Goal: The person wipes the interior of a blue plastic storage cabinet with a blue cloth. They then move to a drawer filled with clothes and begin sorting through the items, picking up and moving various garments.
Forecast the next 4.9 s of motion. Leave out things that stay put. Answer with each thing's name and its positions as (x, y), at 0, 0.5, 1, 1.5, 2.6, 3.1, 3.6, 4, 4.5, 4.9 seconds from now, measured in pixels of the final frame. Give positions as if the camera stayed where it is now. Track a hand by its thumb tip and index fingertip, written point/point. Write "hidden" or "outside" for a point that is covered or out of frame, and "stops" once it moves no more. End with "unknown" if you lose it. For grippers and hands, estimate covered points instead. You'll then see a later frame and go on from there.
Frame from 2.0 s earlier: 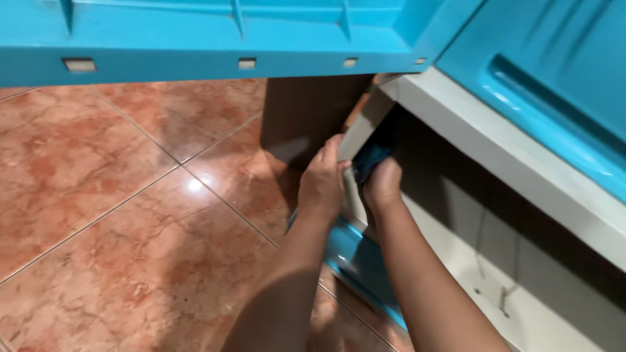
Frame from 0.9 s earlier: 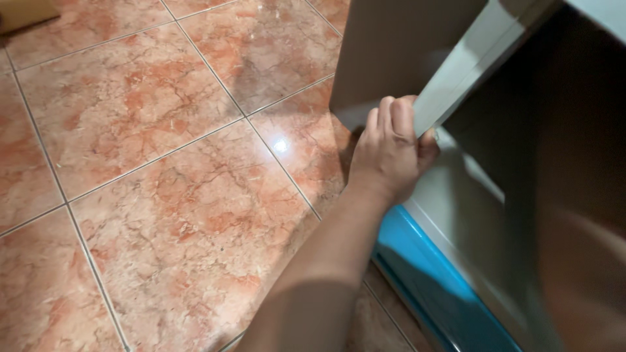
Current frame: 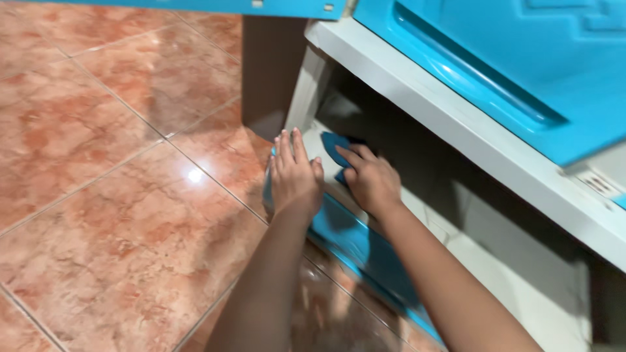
blue cleaning cloth: (339, 152) (432, 240) outside outside outside outside outside outside outside outside
left hand: (317, 159)/(291, 130) (409, 212)/(405, 185) (453, 253)/(456, 230) (459, 243)/(460, 220) (500, 252)/(500, 219) (506, 248)/(513, 223) (470, 234)/(471, 209) (462, 256)/(464, 234) (460, 254)/(462, 231) (443, 242)/(460, 217)
right hand: (350, 172)/(341, 149) (452, 238)/(441, 223) (607, 333)/(621, 307) (609, 349)/outside (621, 263)/(622, 237) outside (608, 318)/(615, 311) (590, 332)/(615, 340) outside outside

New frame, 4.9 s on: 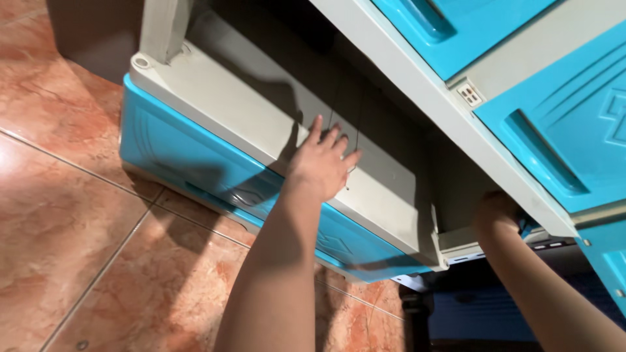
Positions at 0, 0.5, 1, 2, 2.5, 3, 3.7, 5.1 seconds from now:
blue cleaning cloth: (520, 221) (478, 234) (303, 102) (214, 3) (200, 57) (299, 85) (302, 135) (359, 172)
left hand: (347, 174)/(358, 148) (320, 151)/(320, 126) (214, 50)/(187, 12) (160, 41)/outside (177, 45)/outside (208, 64)/(205, 20) (244, 102)/(242, 70) (342, 152)/(334, 143)
right hand: (480, 208)/(493, 192) (429, 212)/(437, 218) (330, 76)/(315, 79) outside (210, 24)/(205, 33) (292, 106)/(291, 96) (309, 171)/(298, 153) (360, 189)/(354, 184)

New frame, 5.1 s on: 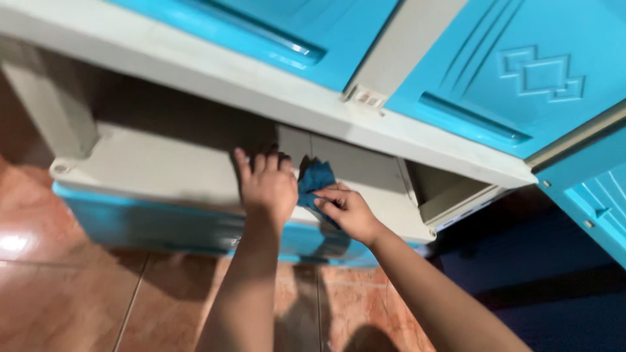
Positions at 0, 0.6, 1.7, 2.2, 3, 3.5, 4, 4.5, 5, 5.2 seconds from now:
blue cleaning cloth: (316, 183) (336, 183) (350, 185) (346, 193) (424, 223) hidden hidden hidden hidden hidden
left hand: (290, 172)/(282, 165) (275, 164)/(278, 160) (275, 175)/(282, 163) (270, 176)/(274, 162) (309, 250)/(304, 218) outside/(573, 256) outside unknown
right hand: (321, 200)/(315, 195) (306, 203)/(296, 191) (302, 203)/(305, 198) (296, 202)/(293, 194) (350, 244)/(335, 241) (602, 226)/(546, 220) outside unknown

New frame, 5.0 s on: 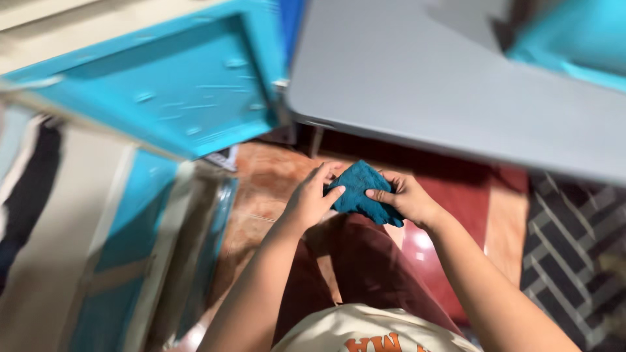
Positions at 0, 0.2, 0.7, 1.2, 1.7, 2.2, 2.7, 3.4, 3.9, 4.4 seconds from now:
blue cleaning cloth: (364, 193) (446, 232) (547, 342) outside outside outside hidden hidden hidden hidden
blue-fronted plastic drawer of clothes: (577, 34) (577, 34) (577, 34) (577, 34) (577, 34) (577, 34) (577, 34) outside outside outside
left hand: (343, 189)/(339, 165) (388, 218)/(394, 192) (488, 317)/(515, 307) (514, 331)/(547, 333) (503, 310)/(540, 315) (542, 216)/(579, 203) outside outside/(624, 5) outside/(599, 16) outside
right hand: (368, 194)/(364, 188) (427, 231)/(419, 227) (511, 330)/(517, 321) outside outside (562, 249)/(575, 235) outside outside outside outside

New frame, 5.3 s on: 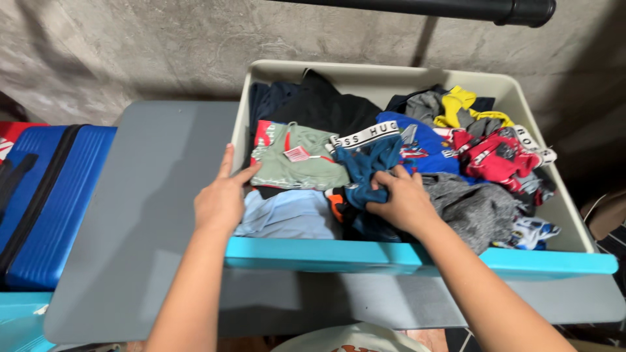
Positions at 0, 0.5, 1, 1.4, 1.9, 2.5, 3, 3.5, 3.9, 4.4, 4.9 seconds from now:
green and red garment: (296, 156) (296, 156) (296, 156) (298, 155) (318, 159) (349, 158) (360, 164) (356, 158) (298, 124) (323, 142) (335, 142)
heather gray garment: (469, 210) (469, 210) (469, 210) (469, 210) (469, 210) (469, 210) (469, 210) (469, 210) (448, 209) (470, 150) (376, 155)
teal boxer briefs with white waistband: (370, 164) (370, 171) (372, 168) (370, 165) (402, 153) (380, 215) stops
left hand: (233, 194)/(259, 165) (235, 197)/(249, 160) (295, 187)/(290, 148) (303, 188)/(314, 159) (314, 161)/(305, 150) (366, 184)/(382, 167) (339, 170)/(343, 158) (324, 161)/(319, 146) (273, 127)/(263, 101) (300, 135)/(285, 95) (319, 147)/(304, 93)
right hand: (371, 209)/(377, 189) (368, 214)/(360, 168) (375, 191)/(373, 148) (370, 213)/(361, 176) (402, 153)/(406, 139) (371, 171)/(383, 127) (394, 169)/(392, 137) (417, 158)/(425, 125) (401, 219)/(408, 160) (495, 123)/(481, 104) (348, 147)/(359, 93)

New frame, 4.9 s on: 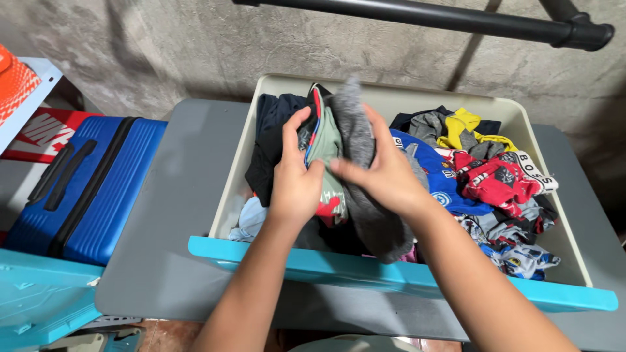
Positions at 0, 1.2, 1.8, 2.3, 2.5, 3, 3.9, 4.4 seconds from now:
green and red garment: (323, 156) (215, 187) (215, 187) (215, 187) (215, 187) (248, 187) (274, 187) (262, 155)
heather gray garment: (370, 171) (327, 209) (338, 208) (405, 131) (393, 65) (248, 198) (143, 187) (105, 193)
left hand: (316, 159)/(304, 108) (298, 180)/(265, 155) (313, 193)/(300, 167) (308, 129)/(316, 127) (269, 109)/(299, 114) (197, 181)/(235, 170) (136, 173)/(144, 143) (143, 169)/(151, 163)
right hand: (344, 161)/(358, 111) (400, 180)/(424, 163) (404, 204)/(400, 208) (471, 55)/(451, 43) outside (281, 149)/(274, 133) (263, 243)/(266, 196) (296, 161)/(294, 158)

